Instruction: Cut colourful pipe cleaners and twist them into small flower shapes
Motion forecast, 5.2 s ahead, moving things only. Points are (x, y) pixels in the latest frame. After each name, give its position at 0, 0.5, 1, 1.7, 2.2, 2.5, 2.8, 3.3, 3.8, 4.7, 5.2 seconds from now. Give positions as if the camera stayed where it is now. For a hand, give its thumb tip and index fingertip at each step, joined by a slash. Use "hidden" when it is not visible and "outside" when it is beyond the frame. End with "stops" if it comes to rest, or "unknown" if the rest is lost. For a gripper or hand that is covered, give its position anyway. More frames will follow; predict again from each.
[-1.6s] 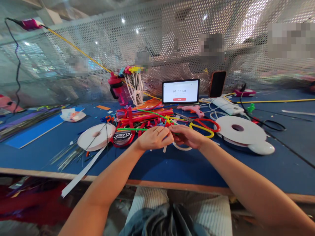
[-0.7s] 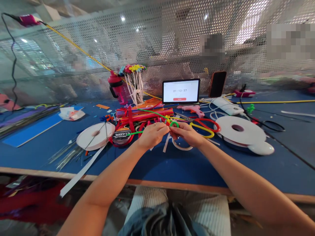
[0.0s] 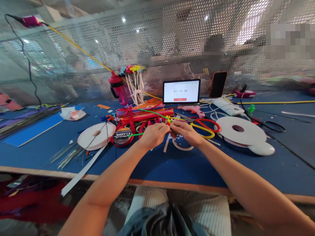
green pipe cleaner: (168, 127) (170, 126) (175, 127) (172, 128) (172, 130) (174, 125) (176, 123) (173, 124) (172, 127) (170, 128) (169, 130)
left hand: (167, 130)/(167, 132) (171, 130)/(167, 134) (170, 129)/(167, 133) (171, 126)/(167, 131) (166, 130)/(166, 129) (169, 129)/(168, 131) (175, 130)/(173, 133) (175, 128)/(173, 131) (173, 128)/(172, 132) (172, 128)/(170, 133) (171, 126)/(169, 131)
right hand: (173, 127)/(172, 133) (174, 131)/(171, 131) (175, 128)/(172, 129) (177, 128)/(173, 130) (172, 126)/(174, 132) (174, 127)/(174, 127) (175, 123)/(177, 124) (176, 119)/(176, 126) (176, 123)/(178, 125) (172, 127)/(174, 129) (171, 131)/(172, 131)

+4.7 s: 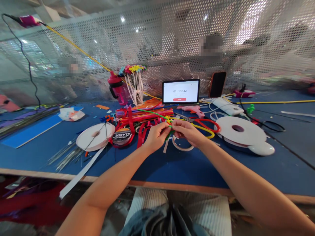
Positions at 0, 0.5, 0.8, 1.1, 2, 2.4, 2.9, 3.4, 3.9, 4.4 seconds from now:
left hand: (172, 128)/(169, 134) (171, 126)/(169, 132) (171, 127)/(168, 133) (171, 128)/(168, 133) (173, 129)/(171, 133) (176, 132)/(173, 135) (174, 130)/(173, 132) (176, 133)/(173, 133) (175, 133)/(173, 131) (170, 129)/(171, 129)
right hand: (172, 128)/(174, 130) (171, 132)/(172, 132) (171, 133)/(172, 132) (171, 133)/(174, 133) (175, 124)/(172, 124) (174, 127)/(174, 128) (179, 118)/(176, 125) (173, 124)/(176, 129) (175, 123)/(178, 130) (174, 127)/(174, 127)

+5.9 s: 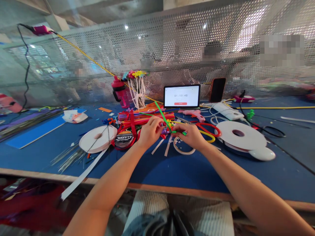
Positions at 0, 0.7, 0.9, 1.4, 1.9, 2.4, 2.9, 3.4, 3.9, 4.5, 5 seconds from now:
green pipe cleaner: (166, 123) (174, 124) (176, 125) (181, 121) (179, 124) (163, 115) (153, 108) (156, 112) stops
scissors with yellow and red handles: (202, 130) (202, 130) (202, 130) (202, 130) (202, 130) (196, 130) (187, 130) (175, 130) stops
left hand: (164, 127)/(165, 124) (174, 135)/(172, 137) (173, 135)/(172, 136) (168, 125)/(173, 129) (171, 131)/(170, 130) (159, 122)/(159, 122) (151, 116)/(151, 117) (153, 118)/(153, 118) (154, 117)/(153, 118) (154, 118)/(153, 118) (151, 115)/(154, 116)
right hand: (174, 133)/(173, 133) (176, 127)/(174, 128) (175, 129)/(176, 130) (177, 125)/(181, 128) (175, 125)/(178, 131) (197, 132)/(202, 126) unknown

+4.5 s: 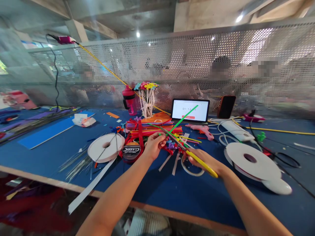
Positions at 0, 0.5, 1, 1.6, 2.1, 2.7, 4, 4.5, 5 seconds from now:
green pipe cleaner: (170, 131) (170, 130) (170, 130) (170, 134) (170, 134) (172, 133) (160, 134) (158, 133) (156, 133)
scissors with yellow and red handles: (187, 151) (188, 150) (187, 152) (185, 153) (186, 153) (187, 153) (203, 146) (201, 148) (213, 154)
left hand: (166, 137)/(165, 137) (163, 135)/(165, 134) (167, 136)/(166, 136) (166, 137)/(166, 137) (166, 138)/(166, 138) (166, 137)/(166, 137) (163, 137)/(163, 130) stops
right hand: (187, 158)/(186, 160) (186, 156)/(188, 159) (184, 156)/(188, 158) (184, 158)/(187, 160) (182, 156)/(187, 158) (184, 159)/(185, 157) (201, 148)/(202, 140) (200, 152)/(197, 143) (191, 135)/(189, 135)

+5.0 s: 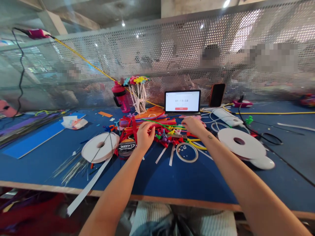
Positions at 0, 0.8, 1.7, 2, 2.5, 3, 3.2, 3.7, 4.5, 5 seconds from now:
green pipe cleaner: (150, 128) (171, 131) (174, 135) (174, 137) (174, 135) (174, 139) stops
left hand: (155, 128)/(157, 124) (169, 139)/(170, 129) (170, 138)/(169, 139) (172, 144)/(171, 142) (171, 138)/(170, 140) (176, 143)/(175, 145) (176, 141)/(174, 146) (174, 138)/(172, 143) (178, 142)/(175, 146) (177, 141)/(175, 146)
right hand: (185, 126)/(183, 126) (176, 132)/(177, 132) (178, 134)/(180, 137) (177, 135)/(179, 139) (176, 138)/(176, 141) (177, 136)/(179, 142) (178, 135)/(178, 141) (179, 133)/(178, 140) (177, 136)/(178, 144) (179, 136)/(179, 141)

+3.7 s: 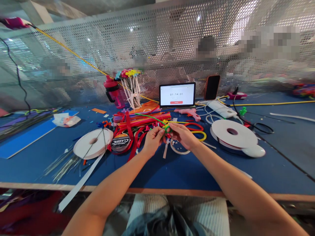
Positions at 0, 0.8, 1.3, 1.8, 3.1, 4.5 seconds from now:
green pipe cleaner: (166, 128) (166, 131) (166, 130) (167, 128) (166, 131) (168, 135)
left hand: (165, 130)/(164, 135) (169, 133)/(166, 138) (168, 132)/(167, 137) (168, 132)/(168, 135) (163, 138)/(164, 139) (166, 137)/(164, 139)
right hand: (170, 124)/(169, 131) (167, 127)/(169, 135) (169, 126)/(170, 132) (169, 126)/(170, 132) (166, 132)/(170, 139) (168, 130)/(167, 136)

